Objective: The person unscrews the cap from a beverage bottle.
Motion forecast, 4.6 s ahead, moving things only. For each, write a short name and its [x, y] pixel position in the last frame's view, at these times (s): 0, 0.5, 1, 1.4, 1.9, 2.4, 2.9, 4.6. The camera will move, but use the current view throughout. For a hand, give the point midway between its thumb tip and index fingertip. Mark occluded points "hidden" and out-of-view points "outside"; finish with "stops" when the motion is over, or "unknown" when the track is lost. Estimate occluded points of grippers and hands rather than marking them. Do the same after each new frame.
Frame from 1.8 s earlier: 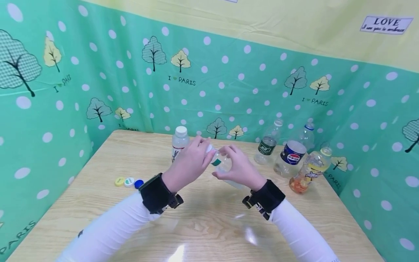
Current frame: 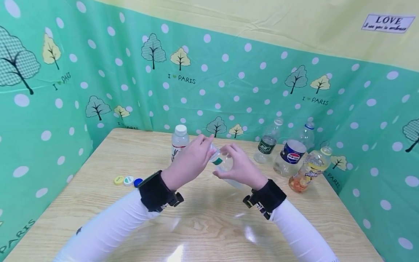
wide white bottle cap: [210, 148] [210, 148] [210, 147] [209, 148] [208, 150] [208, 150] [210, 150] [107, 180]
left hand: [212, 145] [209, 150] [212, 144] [209, 147] [209, 150] [212, 150] [210, 153] [113, 167]

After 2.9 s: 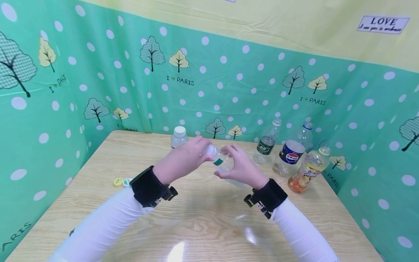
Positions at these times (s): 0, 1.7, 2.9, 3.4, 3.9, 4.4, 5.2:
large clear bottle with green neck band: [230, 169] [227, 171] [278, 161] stops
wide white bottle cap: [208, 150] [106, 181] stops
left hand: [209, 153] [113, 169] [161, 181] [161, 184] [160, 185] [160, 185] [157, 193]
right hand: [215, 165] [212, 168] [277, 141] [282, 145] [284, 145] [292, 133] [231, 185]

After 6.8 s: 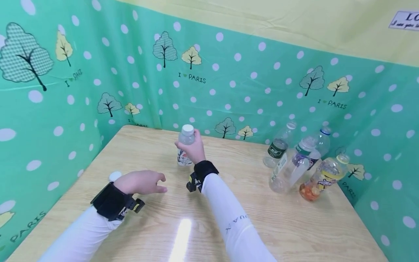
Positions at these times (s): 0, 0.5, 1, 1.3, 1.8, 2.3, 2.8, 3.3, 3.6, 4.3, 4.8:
small clear bottle with red and white label: [185, 148] [187, 148] [217, 164] [232, 184] [227, 184] [228, 185] [225, 181] [228, 182] stops
small white bottle cap: [188, 129] [189, 129] [216, 142] [223, 164] [216, 167] [213, 173] [212, 170] [212, 170] [214, 170] stops
left hand: [162, 188] [164, 190] [173, 191] [179, 192] [215, 167] [212, 175] [210, 172] [213, 174] [214, 173] [216, 170] [217, 168]
right hand: [179, 135] [181, 135] [207, 152] [216, 173] [209, 176] [209, 180] [208, 178] [211, 178] [213, 179] [214, 177] [214, 175]

